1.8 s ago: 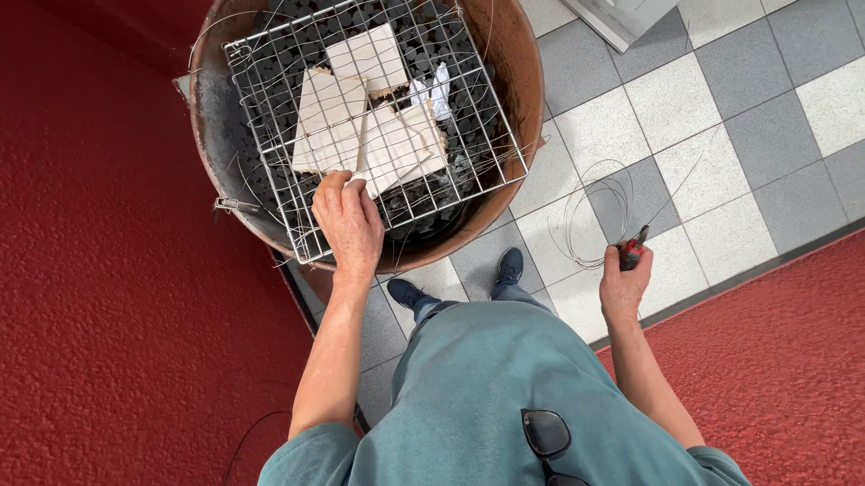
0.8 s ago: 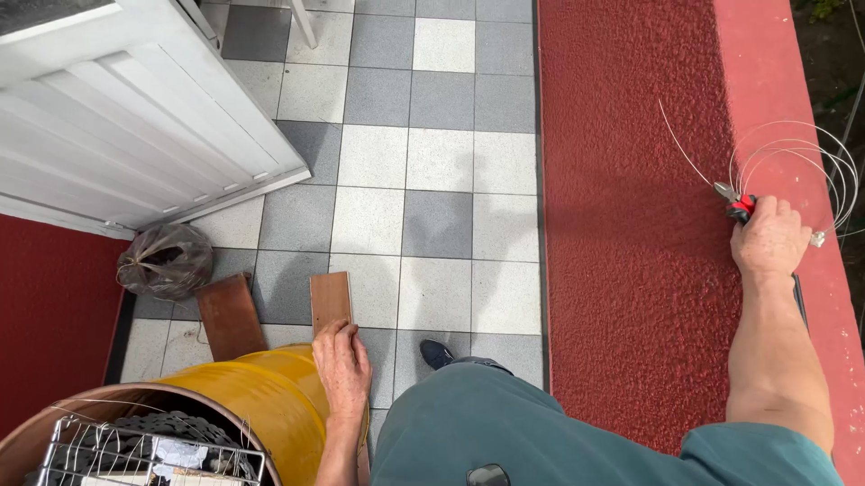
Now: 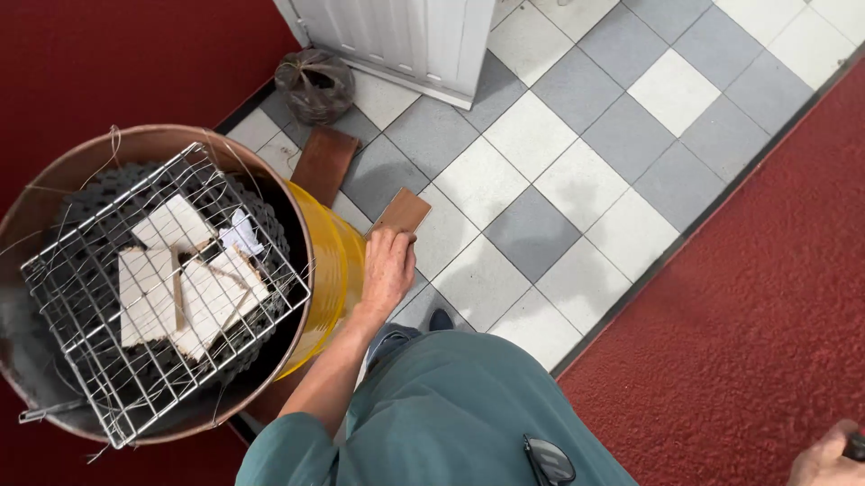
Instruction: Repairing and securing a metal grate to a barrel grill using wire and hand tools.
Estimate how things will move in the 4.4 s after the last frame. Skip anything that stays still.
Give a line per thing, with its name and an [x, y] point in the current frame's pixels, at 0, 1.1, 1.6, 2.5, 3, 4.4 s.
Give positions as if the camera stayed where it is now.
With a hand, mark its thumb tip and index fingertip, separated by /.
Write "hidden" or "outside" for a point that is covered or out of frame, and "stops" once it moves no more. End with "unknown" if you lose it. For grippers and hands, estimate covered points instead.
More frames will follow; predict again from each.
red and black cutting pliers: hidden [383, 151] [336, 105] [266, 105] [237, 108] [240, 120]
metal wire grate: [165, 290] [147, 276] [163, 266] [115, 251] [108, 238] [121, 234]
left hand: [409, 247]/[411, 235] [216, 213]/[191, 204] [201, 172]/[195, 197] [174, 177]/[182, 196] [180, 177]/[189, 193] [187, 176]/[194, 191]

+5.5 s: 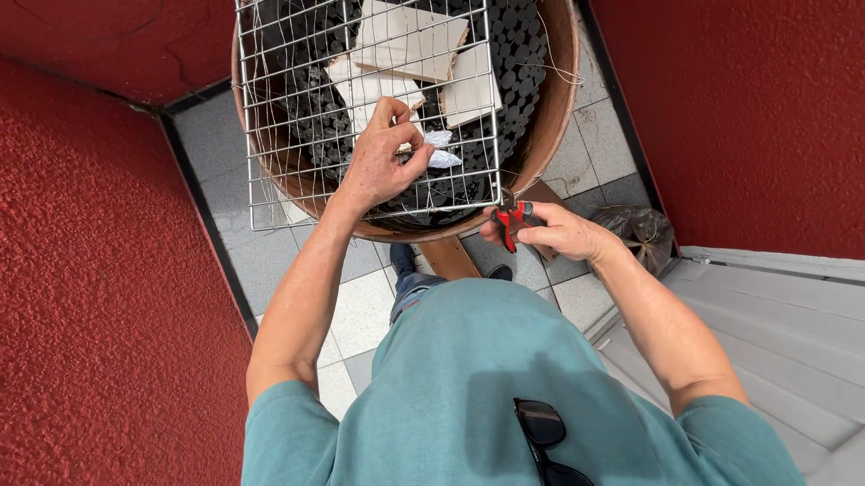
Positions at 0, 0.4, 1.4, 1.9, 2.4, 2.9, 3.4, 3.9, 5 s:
red and black cutting pliers: [511, 220] [513, 213] [539, 219] [539, 209] [538, 217] [534, 224] [547, 245] [439, 432] outside
metal wire grate: [368, 101] [361, 109] [384, 119] [375, 109] [359, 87] [378, 83] [388, 79] [398, 93] hidden
left hand: [430, 151]/[412, 153] [422, 159]/[407, 161] [467, 177]/[448, 162] [469, 179]/[462, 140] [475, 221]/[471, 147] [470, 224]/[480, 156] [479, 227]/[486, 158] [479, 229]/[489, 165] [401, 437]/[403, 421]
right hand: [517, 238]/[490, 218] [517, 229]/[493, 201] [552, 236]/[553, 211] [553, 227]/[561, 208] [556, 232]/[563, 219] [558, 233]/[567, 228] [561, 263]/[568, 246] [428, 434]/[436, 433] outside

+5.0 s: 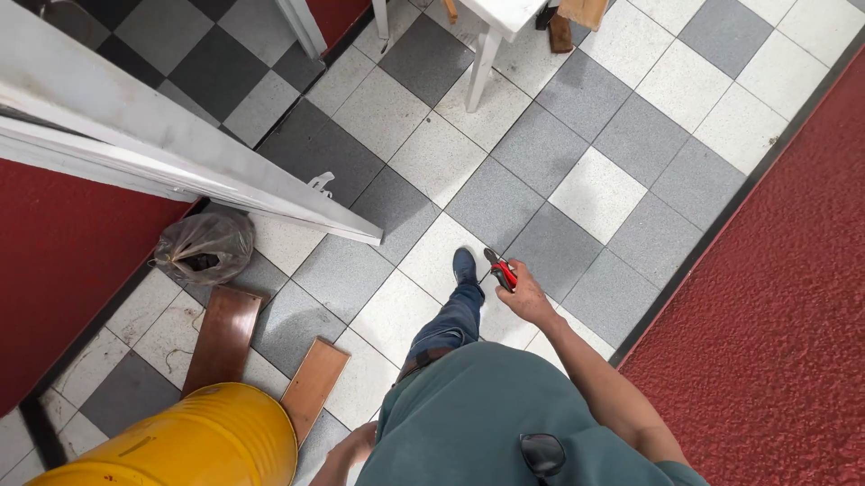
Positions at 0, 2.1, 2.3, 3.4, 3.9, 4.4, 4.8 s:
red and black cutting pliers: [503, 271] outside outside hidden hidden hidden hidden
rusty rebar rod with T-shaped head: hidden hidden outside [201, 451] [61, 476] [7, 469] outside
left hand: [390, 433]/[389, 426] [492, 215]/[484, 223] [473, 199]/[465, 205] [237, 454]/[236, 463] outside outside outside

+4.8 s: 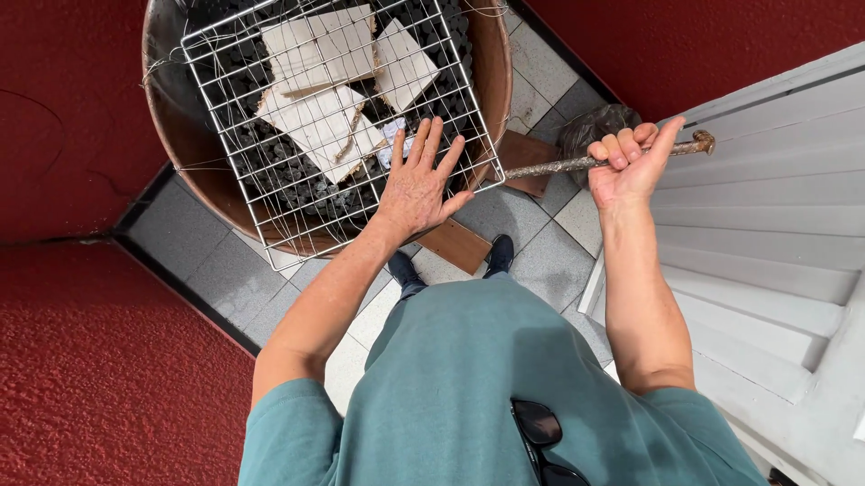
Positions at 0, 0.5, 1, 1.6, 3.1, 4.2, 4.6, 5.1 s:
rusty rebar rod with T-shaped head: [601, 159] [604, 154] [614, 165] [602, 158] [569, 194] [565, 156] [576, 158] [572, 154]
left hand: [472, 194]/[456, 136] [483, 197]/[473, 133] [483, 196]/[477, 136] [485, 195]/[478, 136] [488, 195]/[479, 135] [484, 202]/[482, 135] [477, 201]/[483, 135] [490, 201]/[493, 139]
right hand: [691, 121]/[644, 143] [665, 107]/[639, 133] [670, 120]/[641, 148] [652, 118]/[634, 142] [626, 165]/[601, 172] [628, 103]/[593, 122] [642, 109]/[602, 130] [632, 101]/[600, 120]

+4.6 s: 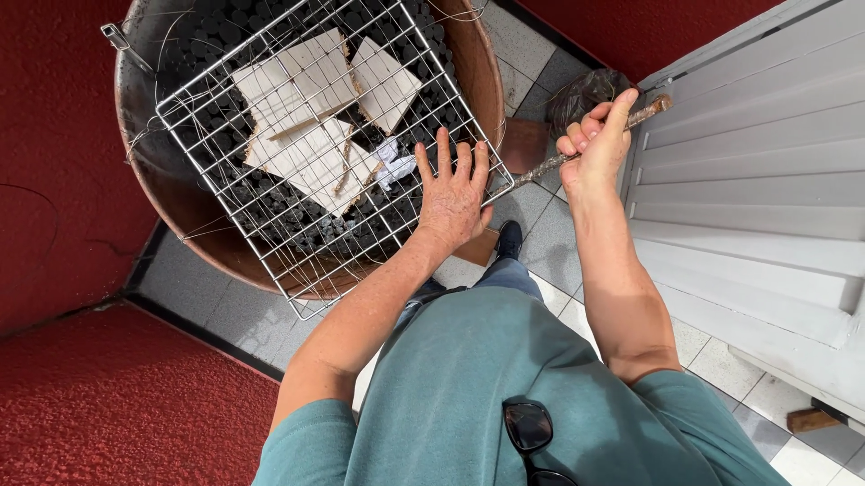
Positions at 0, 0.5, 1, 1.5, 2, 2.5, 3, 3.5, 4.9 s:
metal wire grate: [335, 144] [336, 144] [332, 141] [330, 143] [329, 142] [326, 144] [345, 162] [354, 173] [356, 171]
rusty rebar rod with T-shaped head: [578, 150] [572, 143] [574, 140] [582, 146] [577, 142] [599, 167] [559, 177] [532, 174] [532, 170]
left hand: [484, 210]/[479, 143] [497, 208]/[490, 147] [502, 200]/[493, 153] [498, 197]/[491, 148] [502, 203]/[489, 147] [499, 202]/[489, 145] [491, 205]/[491, 144] stops
right hand: [640, 90]/[600, 116] [626, 79]/[595, 104] [622, 79]/[595, 104] [625, 90]/[603, 117] [624, 80]/[597, 110] [573, 138]/[587, 132] [542, 173]/[548, 181] [518, 176]/[524, 183] [507, 187]/[516, 183]

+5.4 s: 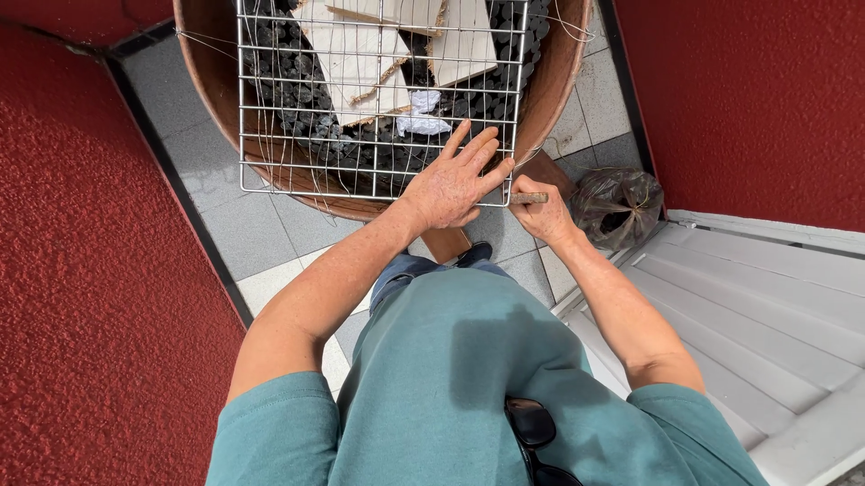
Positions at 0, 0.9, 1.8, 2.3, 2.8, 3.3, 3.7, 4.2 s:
metal wire grate: [378, 89] [372, 98] [418, 93] [429, 85] [434, 83] [430, 90] [437, 90] [425, 88]
rusty rebar rod with T-shaped head: [528, 200] [520, 219] [521, 200] [515, 200] [518, 211] stops
left hand: [472, 213]/[509, 159] [490, 221]/[505, 154] [443, 119]/[415, 99] [459, 112]/[415, 107] [454, 113]/[414, 109] [457, 116]/[415, 111] [458, 112]/[416, 107] [457, 115]/[421, 114]

